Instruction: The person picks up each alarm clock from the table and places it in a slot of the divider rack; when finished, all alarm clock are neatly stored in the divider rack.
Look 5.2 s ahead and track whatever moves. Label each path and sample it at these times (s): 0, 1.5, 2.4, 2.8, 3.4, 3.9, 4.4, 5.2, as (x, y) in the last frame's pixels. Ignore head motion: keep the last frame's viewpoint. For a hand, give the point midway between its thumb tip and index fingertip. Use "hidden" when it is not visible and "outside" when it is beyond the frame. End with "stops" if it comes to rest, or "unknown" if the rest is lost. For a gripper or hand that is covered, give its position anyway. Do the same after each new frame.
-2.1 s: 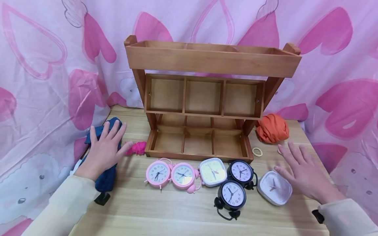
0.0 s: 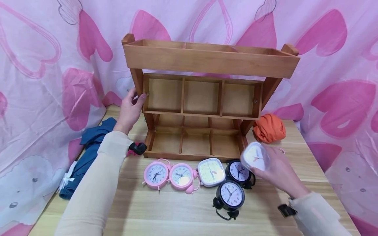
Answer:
white square alarm clock: (255, 157) (227, 145) stops
black twin-bell alarm clock: (239, 172) (239, 172) (239, 172) (239, 172) (239, 172) (238, 172) (246, 173) (223, 153)
right hand: (259, 157) (232, 142) (246, 167) (245, 166) (243, 171) (242, 173) (250, 174) (227, 154)

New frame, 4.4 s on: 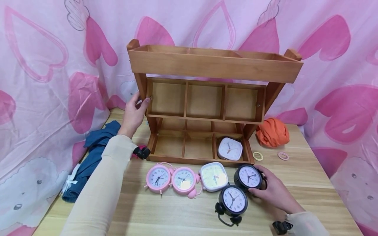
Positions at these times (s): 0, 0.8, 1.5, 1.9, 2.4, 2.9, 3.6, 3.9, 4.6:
black twin-bell alarm clock: (249, 177) (226, 157) (200, 142) (197, 145) stops
right hand: (253, 178) (230, 158) (203, 142) (199, 145) (198, 145) (219, 140) (247, 172) (237, 192) (232, 201)

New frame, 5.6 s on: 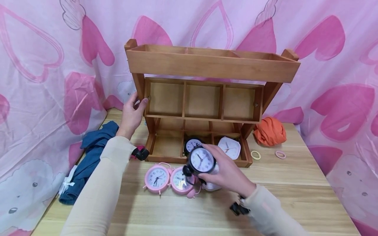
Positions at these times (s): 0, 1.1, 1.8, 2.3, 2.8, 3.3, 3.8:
black twin-bell alarm clock: (202, 160) (165, 139) stops
white square alarm clock: (211, 185) (211, 185) (211, 185) (211, 185) (211, 185) (211, 185) (211, 176)
right hand: (200, 161) (163, 137) (166, 139) (169, 140) (187, 146) (218, 167) (215, 179)

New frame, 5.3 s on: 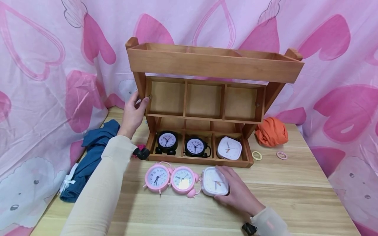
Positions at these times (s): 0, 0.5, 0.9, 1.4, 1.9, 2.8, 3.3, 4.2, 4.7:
white square alarm clock: (216, 182) (228, 166) (247, 143) (249, 109) (243, 104) stops
right hand: (216, 183) (234, 169) (252, 145) (253, 110) (244, 106) (238, 119) (212, 155) (188, 186) (187, 183)

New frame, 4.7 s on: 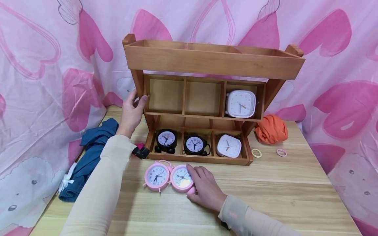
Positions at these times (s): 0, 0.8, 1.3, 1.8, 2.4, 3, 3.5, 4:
pink twin-bell alarm clock: (182, 178) (188, 171) (196, 141) (202, 108) (201, 95) (201, 98) stops
right hand: (187, 181) (194, 173) (203, 146) (209, 112) (206, 100) (207, 101) (207, 109) (186, 147)

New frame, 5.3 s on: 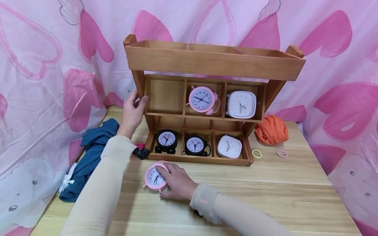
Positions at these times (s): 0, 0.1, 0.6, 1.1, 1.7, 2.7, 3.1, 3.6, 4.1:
pink twin-bell alarm clock: (157, 177) (157, 177) (155, 178) (157, 179) (170, 170) (167, 108) (165, 99) stops
right hand: (156, 182) (156, 182) (153, 181) (154, 182) (170, 172) (165, 113) (164, 103) (161, 103) (159, 107)

